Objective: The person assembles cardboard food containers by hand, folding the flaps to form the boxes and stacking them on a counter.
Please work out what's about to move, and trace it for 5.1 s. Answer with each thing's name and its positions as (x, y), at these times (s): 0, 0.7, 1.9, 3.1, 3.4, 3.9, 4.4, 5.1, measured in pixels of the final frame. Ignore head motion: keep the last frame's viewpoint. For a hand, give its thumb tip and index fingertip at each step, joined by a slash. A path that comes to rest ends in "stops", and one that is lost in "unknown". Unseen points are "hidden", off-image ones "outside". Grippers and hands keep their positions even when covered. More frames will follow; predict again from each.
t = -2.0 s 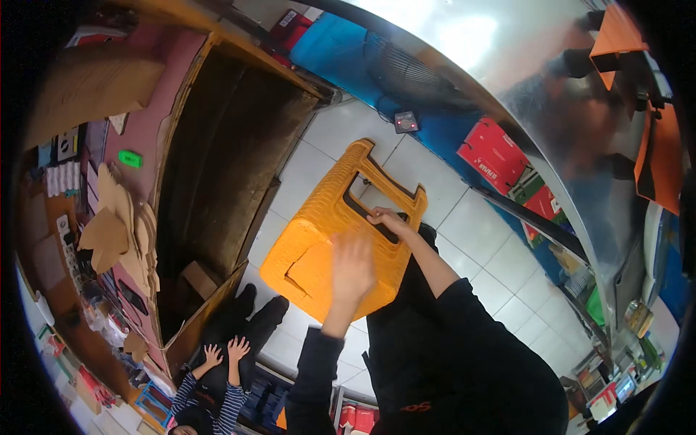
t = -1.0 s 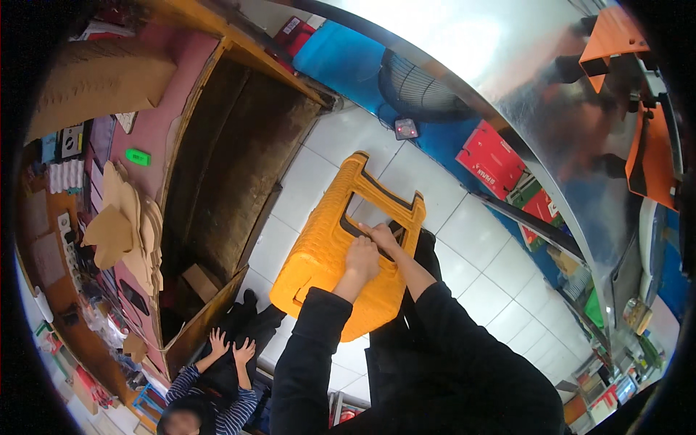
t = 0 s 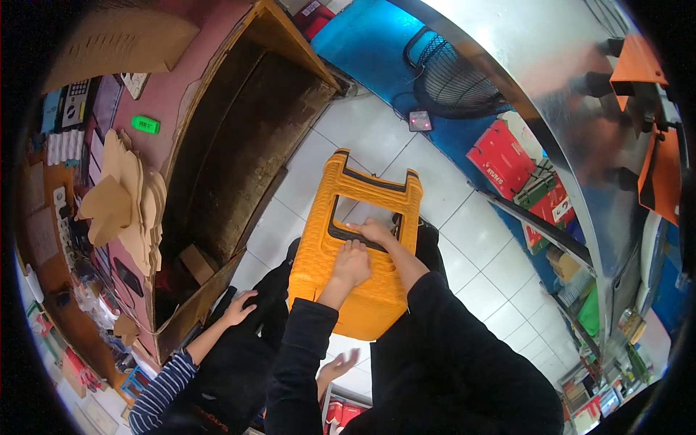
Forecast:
yellow plastic stool: (355, 250) (353, 254) (340, 263) (275, 310) (246, 349) (226, 352) stops
black plastic stool: (357, 236) (353, 240) (344, 239) (346, 241) (346, 241) (329, 213) (327, 200) hidden
left hand: (367, 261)/(359, 251) (361, 261)/(355, 254) (341, 282)/(336, 277) (240, 380)/(236, 381) (263, 379)/(261, 379) (373, 351)/(367, 343) (354, 335)/(348, 326) (283, 232)/(281, 223)
right hand: (347, 222)/(365, 233) (343, 229)/(363, 233) (340, 234)/(346, 219) (463, 263)/(456, 257) (465, 252)/(459, 246) (376, 192)/(369, 177) (360, 152)/(367, 122) (397, 179)/(389, 161)

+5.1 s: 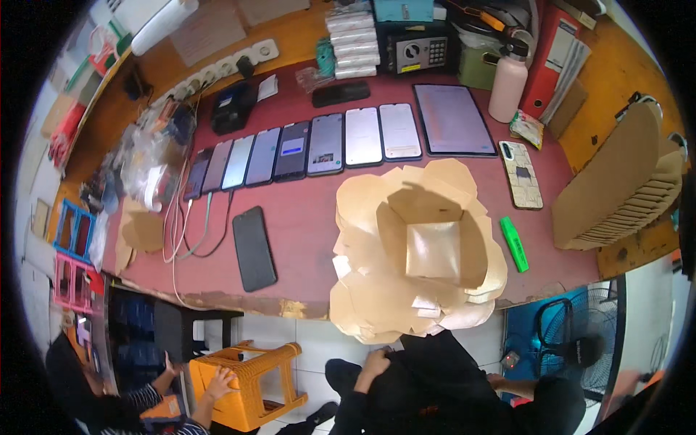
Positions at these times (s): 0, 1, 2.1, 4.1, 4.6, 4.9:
folded cardboard box: (432, 239) (432, 239) (579, 254) hidden hidden (672, 160)
stack of nested cardboard boxes: (618, 185) (618, 185) (618, 185) (618, 185) (624, 212) (618, 213)
left hand: (388, 359)/(390, 349) (459, 374)/(452, 366) (561, 342)/(548, 218) unknown

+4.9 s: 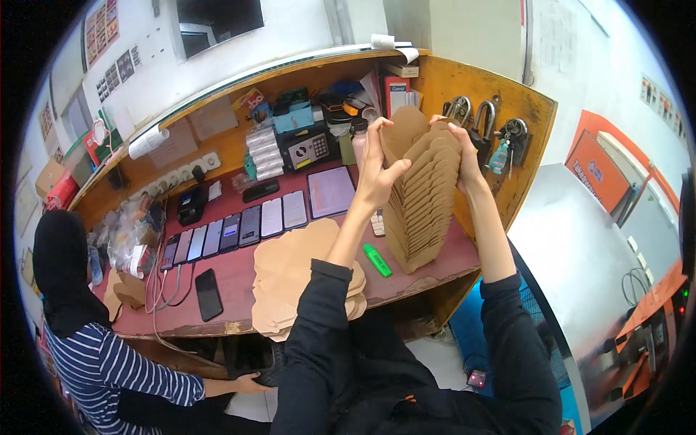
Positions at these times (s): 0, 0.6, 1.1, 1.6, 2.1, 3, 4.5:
stack of nested cardboard boxes: (420, 198) (417, 182) stops
left hand: (407, 164)/(392, 122) (383, 186)/(357, 153) (368, 344)/(371, 340) (386, 336)/(390, 330) (452, 324)/(446, 287) (447, 342)/(435, 299) (409, 246)/(394, 226)
right hand: (452, 124)/(432, 122) (433, 266)/(434, 243) (439, 261)/(427, 237) (443, 257)/(430, 233) (425, 274)/(421, 246) (402, 296)/(392, 264) (444, 247)/(433, 224)

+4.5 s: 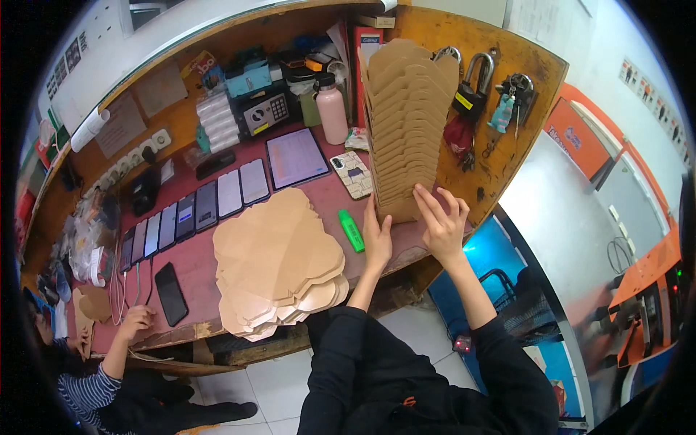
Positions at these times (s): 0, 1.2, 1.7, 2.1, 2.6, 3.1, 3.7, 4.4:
right hand: (433, 216)/(420, 190) (434, 197)/(421, 169) (433, 191)/(421, 160) (434, 184)/(421, 157) (436, 174)/(424, 142) (437, 162)/(423, 131) (439, 149)/(423, 118) (442, 132)/(420, 99)

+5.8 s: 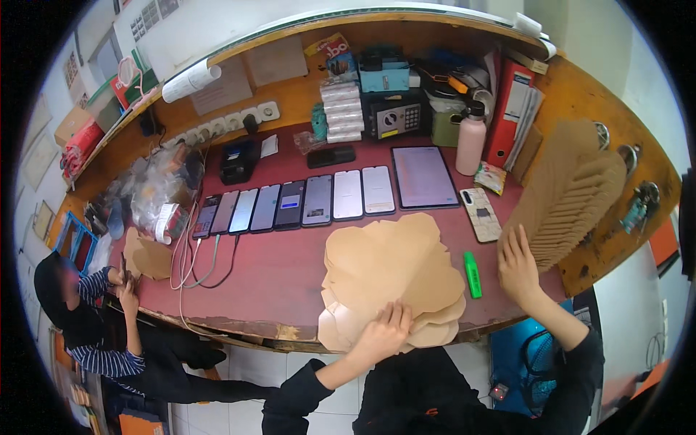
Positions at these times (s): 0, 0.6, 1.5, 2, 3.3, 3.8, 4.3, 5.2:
die-cut cardboard box blank: (391, 269) (392, 266) (400, 219) (389, 253) (401, 284) (404, 289) (427, 260) (385, 254)
left hand: (408, 323)/(405, 305) (361, 285)/(360, 284) (377, 250)/(362, 234) (386, 269)/(386, 253) (379, 267)/(369, 251) (405, 281)/(394, 257) (433, 279)/(428, 250) (373, 280)/(351, 261)
right hand: (502, 264)/(508, 244) (483, 263)/(475, 234) (422, 244)/(413, 235) (451, 286)/(441, 282) (436, 254)/(420, 249) (452, 233)/(425, 219) (462, 230)/(454, 238) (400, 282)/(397, 250)

